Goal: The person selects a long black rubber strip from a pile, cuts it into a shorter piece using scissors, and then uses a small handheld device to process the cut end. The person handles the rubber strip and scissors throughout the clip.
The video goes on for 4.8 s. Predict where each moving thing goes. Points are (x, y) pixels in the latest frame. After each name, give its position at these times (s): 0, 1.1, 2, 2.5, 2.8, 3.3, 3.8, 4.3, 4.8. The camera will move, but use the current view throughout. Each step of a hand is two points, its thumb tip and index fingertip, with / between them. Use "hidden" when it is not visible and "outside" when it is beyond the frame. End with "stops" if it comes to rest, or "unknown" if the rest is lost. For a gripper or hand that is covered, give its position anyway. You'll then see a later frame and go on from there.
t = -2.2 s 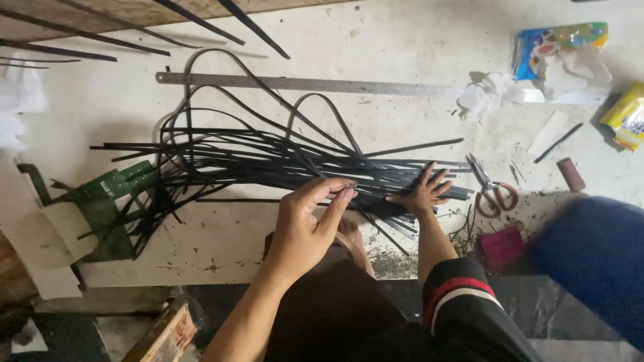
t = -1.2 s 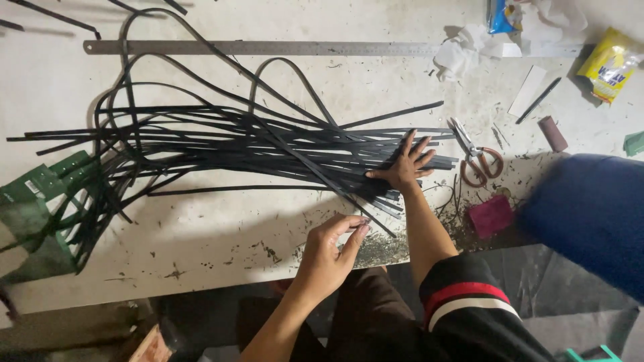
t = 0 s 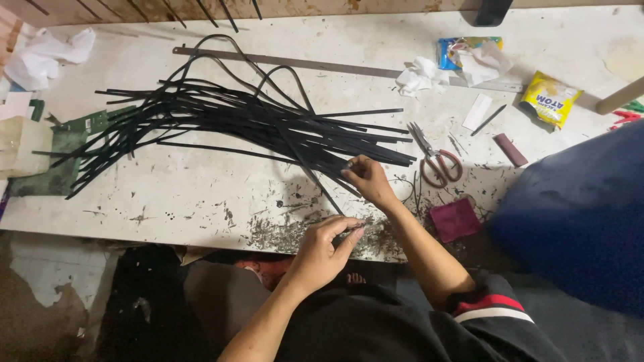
long black rubber strip: (347, 169) (406, 215) (569, 243) outside outside outside (596, 177) (546, 169) (511, 162)
left hand: (360, 230)/(363, 227) (385, 214)/(386, 211) (535, 238)/(568, 229) outside outside outside (604, 176)/(595, 171) (554, 180)/(543, 168) (516, 178)/(507, 163)
right hand: (341, 175)/(345, 171) (425, 223)/(434, 219) (578, 253)/(600, 265) outside outside outside (589, 228)/(592, 222) (566, 206)/(573, 204) (565, 217)/(575, 211)

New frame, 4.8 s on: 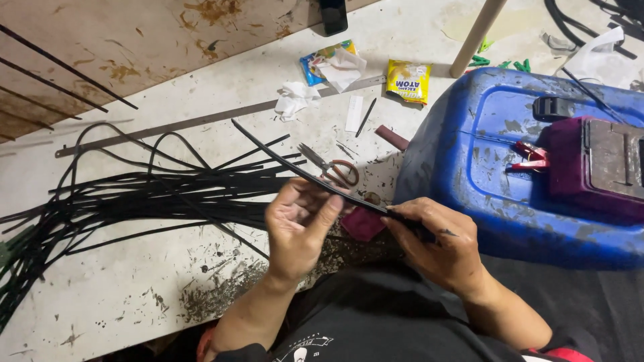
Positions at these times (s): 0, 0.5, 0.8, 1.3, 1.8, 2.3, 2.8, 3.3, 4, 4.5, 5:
long black rubber strip: (327, 187) (318, 177) (328, 181) (326, 179) (337, 183) (349, 185) (335, 178) (332, 179) (334, 184) (338, 182) (345, 186)
left hand: (337, 199)/(329, 187) (313, 183)/(308, 172) (341, 194)/(334, 180) (330, 189)/(324, 179) (351, 192)/(349, 177) (344, 193)/(339, 176) (351, 186)/(344, 182) (356, 187)/(346, 183) (348, 188)/(345, 183) (349, 187)/(346, 182) (352, 194)/(349, 182)
right hand: (386, 220)/(390, 214) (406, 226)/(408, 219) (403, 227)/(404, 222) (408, 224)/(407, 218) (402, 227)/(400, 217) (420, 224)/(411, 246) (408, 217)/(397, 225) (408, 213)/(395, 229) (428, 222)/(415, 239) (451, 229)/(446, 246) (437, 245)/(436, 237)

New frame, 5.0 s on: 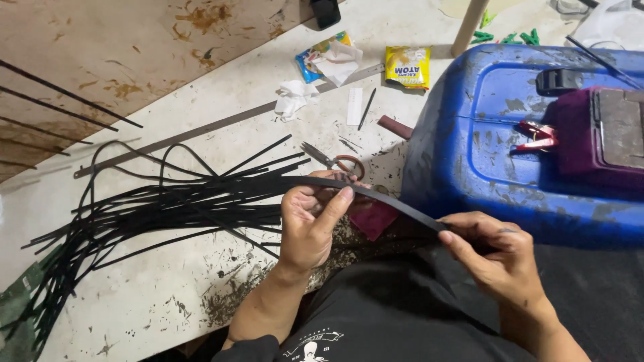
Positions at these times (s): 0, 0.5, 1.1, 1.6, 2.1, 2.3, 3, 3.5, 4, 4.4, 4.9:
long black rubber strip: (342, 184) (344, 190) (337, 187) (334, 183) (365, 199) (354, 194) (379, 203) (365, 192) (362, 197) (370, 209) (357, 200)
left hand: (348, 192)/(345, 181) (351, 194)/(352, 185) (339, 189)/(339, 180) (330, 185)/(330, 176) (386, 215)/(382, 202) (356, 197)/(355, 187) (389, 213)/(386, 198) (357, 192)/(354, 179) (354, 196)/(351, 185) (389, 221)/(385, 208) (349, 197)/(349, 191)
right hand: (443, 236)/(442, 228) (419, 232)/(422, 226) (423, 229)/(428, 225) (426, 226)/(431, 220) (417, 226)/(421, 224) (428, 232)/(433, 226) (430, 230)/(438, 223) (442, 230)/(450, 224) (436, 235)/(444, 228) (421, 234)/(429, 231) (444, 237)/(452, 236)

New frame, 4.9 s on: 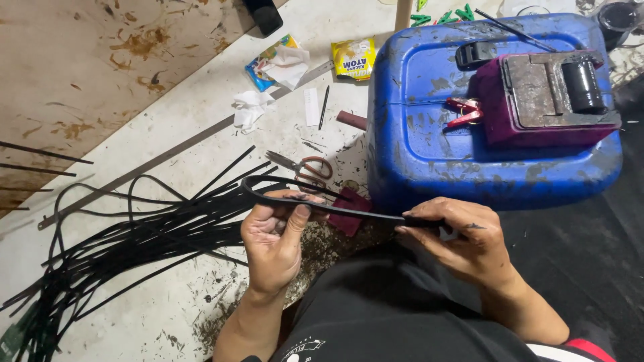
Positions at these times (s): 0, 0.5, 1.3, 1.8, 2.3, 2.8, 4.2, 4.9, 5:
long black rubber strip: (312, 205) (317, 208) (320, 215) (327, 231) (289, 242) (233, 249) (209, 238) (219, 239) (219, 241)
left hand: (303, 204)/(304, 197) (328, 213)/(321, 203) (284, 214)/(274, 205) (266, 230)/(256, 220) (274, 241)/(267, 231) (229, 256)/(226, 242) (216, 247)/(212, 225) (235, 252)/(228, 228) (230, 252)/(223, 226)
right hand: (402, 225)/(408, 223) (391, 225)/(398, 221) (416, 229)/(426, 226) (442, 247)/(462, 246) (384, 277)/(387, 259) (278, 272)/(273, 267) (262, 264)/(247, 257) stops

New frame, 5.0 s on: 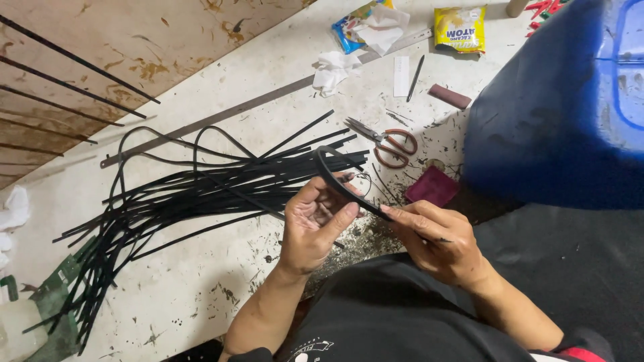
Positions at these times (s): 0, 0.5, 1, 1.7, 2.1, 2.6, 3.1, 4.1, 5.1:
long black rubber strip: (347, 193) (338, 187) (341, 185) (352, 176) (334, 155) (323, 152) (323, 154) (360, 164) (384, 179)
scissors with red-brown handles: (383, 141) (383, 141) (383, 141) (383, 141) (381, 139) (383, 141) (381, 141) (403, 224) (431, 179)
left hand: (355, 207)/(349, 178) (350, 201)/(343, 175) (339, 192)/(333, 167) (348, 186)/(334, 152) (339, 165)/(326, 125) (323, 157)/(307, 119) (325, 161)/(310, 120) (363, 176)/(346, 136) (387, 215)/(386, 160)
right hand: (394, 219)/(381, 213) (395, 221)/(395, 217) (401, 223)/(411, 222) (386, 219)/(393, 205) (379, 158)/(385, 143) (382, 166)/(388, 150) (377, 166)/(384, 140) (401, 255)/(379, 212) (450, 192)/(406, 156)

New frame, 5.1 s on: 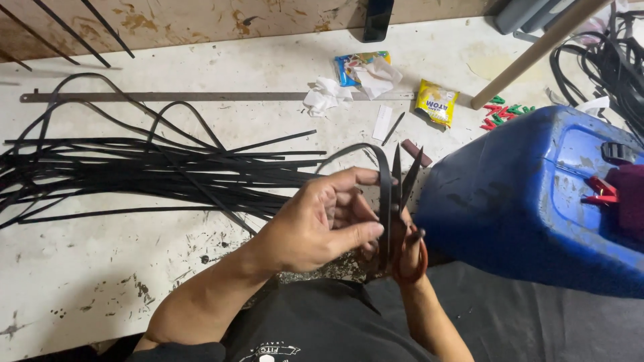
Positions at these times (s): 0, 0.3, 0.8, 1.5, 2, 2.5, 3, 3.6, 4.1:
scissors with red-brown handles: (404, 216) (394, 214) (385, 262) (383, 261) (380, 253) (382, 248) (384, 251) (384, 250) (385, 245)
left hand: (382, 233)/(389, 185) (386, 223)/(387, 175) (378, 212)/(374, 170) (375, 215)/(369, 169) (373, 216)/(366, 166) (377, 220)/(371, 175) (376, 224)/(370, 176) (376, 210)/(371, 167) (381, 215)/(376, 169)
right hand: (423, 230)/(386, 190) (364, 235)/(373, 203) (363, 276)/(363, 252) (369, 277)/(366, 263) (373, 269)/(368, 263) (367, 272)/(369, 261) (373, 270)/(372, 258) (375, 264)/(372, 261) (369, 263)/(372, 258)

